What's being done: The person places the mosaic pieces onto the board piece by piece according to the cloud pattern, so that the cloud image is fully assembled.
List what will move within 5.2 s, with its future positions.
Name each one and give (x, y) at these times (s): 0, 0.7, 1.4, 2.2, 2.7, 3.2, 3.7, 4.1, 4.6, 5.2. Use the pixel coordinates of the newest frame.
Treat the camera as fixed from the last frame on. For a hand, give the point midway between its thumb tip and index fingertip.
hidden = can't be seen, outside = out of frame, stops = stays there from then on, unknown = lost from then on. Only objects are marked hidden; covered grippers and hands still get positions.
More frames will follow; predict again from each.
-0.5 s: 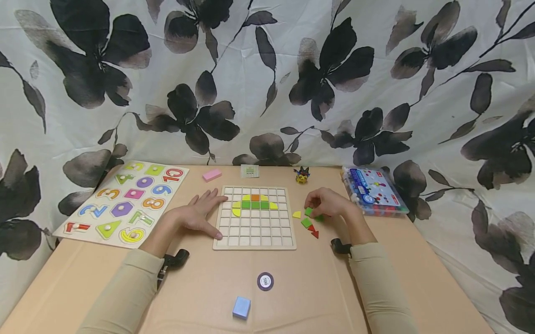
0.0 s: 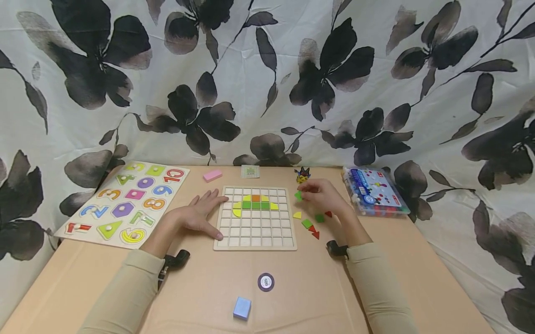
green square tile: (298, 196) (257, 204) (245, 213) stops
green square tile: (320, 218) (320, 218) (320, 218) (320, 218) (320, 218) (319, 217) (315, 212) (296, 193) (265, 203) (257, 212)
right hand: (298, 194) (258, 205) (246, 215) (282, 193) (310, 202) (317, 219) (313, 210) (296, 194) (266, 204) (256, 214)

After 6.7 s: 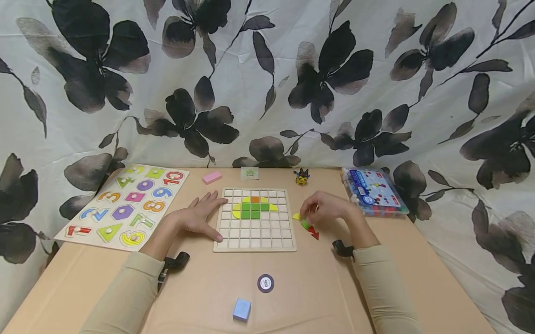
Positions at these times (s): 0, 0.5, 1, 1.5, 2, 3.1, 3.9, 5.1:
green square tile: (306, 225) (305, 225) (307, 222) (304, 216) (274, 202) (265, 215) stops
right hand: (304, 221) (301, 228) (304, 224) (301, 216) (274, 202) (264, 215) (292, 206) (299, 217)

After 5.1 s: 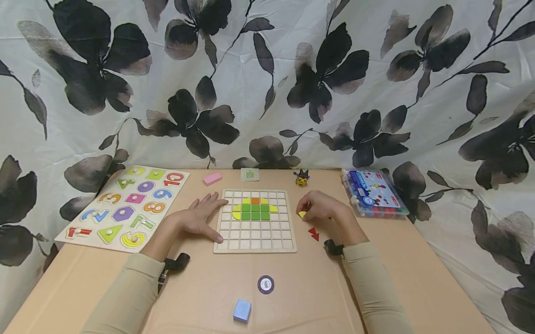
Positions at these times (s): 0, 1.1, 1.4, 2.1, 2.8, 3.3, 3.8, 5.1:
yellow quarter-circle tile: (302, 214) (272, 213) (274, 215) stops
red triangle tile: (328, 216) (328, 216) (328, 216) (328, 216) (328, 216) (328, 216) (324, 213) (271, 206)
right hand: (299, 218) (270, 213) (271, 216) (272, 218) (289, 204) (322, 212) (323, 215) (269, 208)

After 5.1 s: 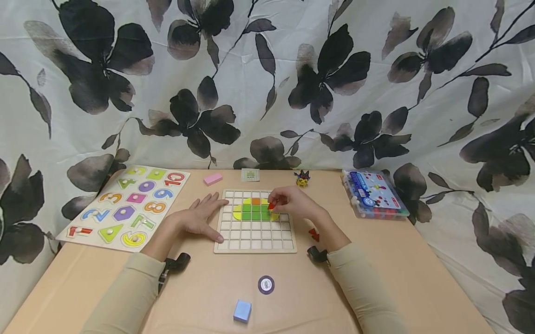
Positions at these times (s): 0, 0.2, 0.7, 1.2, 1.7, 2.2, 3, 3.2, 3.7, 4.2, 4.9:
red triangle tile: (272, 206) (258, 210) (247, 224) stops
red triangle tile: (313, 232) (313, 232) (313, 232) (313, 232) (313, 232) (313, 232) (312, 230) (312, 230) (310, 227) (309, 224) (287, 206)
right hand: (270, 208) (256, 213) (245, 226) (244, 229) (251, 213) (296, 204) (312, 232) (312, 229) (310, 229) (308, 225) (287, 208)

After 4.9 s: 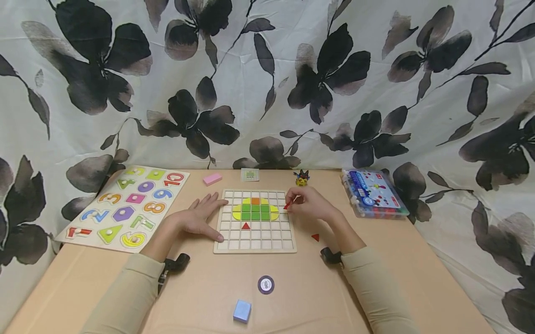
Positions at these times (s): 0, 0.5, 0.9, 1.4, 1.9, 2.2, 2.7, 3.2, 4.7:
red triangle tile: (287, 206) (262, 214) (256, 225) stops
red triangle tile: (316, 237) (316, 237) (316, 237) (316, 237) (316, 237) (316, 237) (316, 237) (314, 235) (284, 211)
right hand: (286, 208) (261, 216) (254, 226) (254, 228) (271, 207) (297, 206) (314, 230) (311, 238) (283, 214)

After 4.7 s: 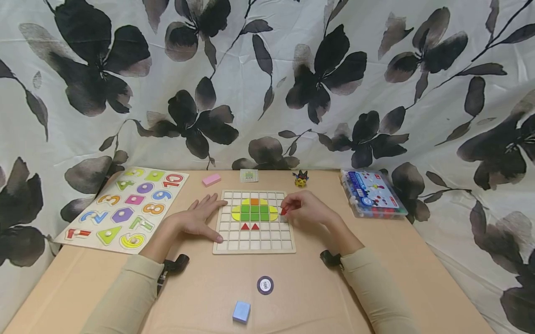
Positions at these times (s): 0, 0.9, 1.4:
red triangle tile: (283, 212) (264, 225) (264, 226)
right hand: (282, 214) (262, 228) (262, 228)

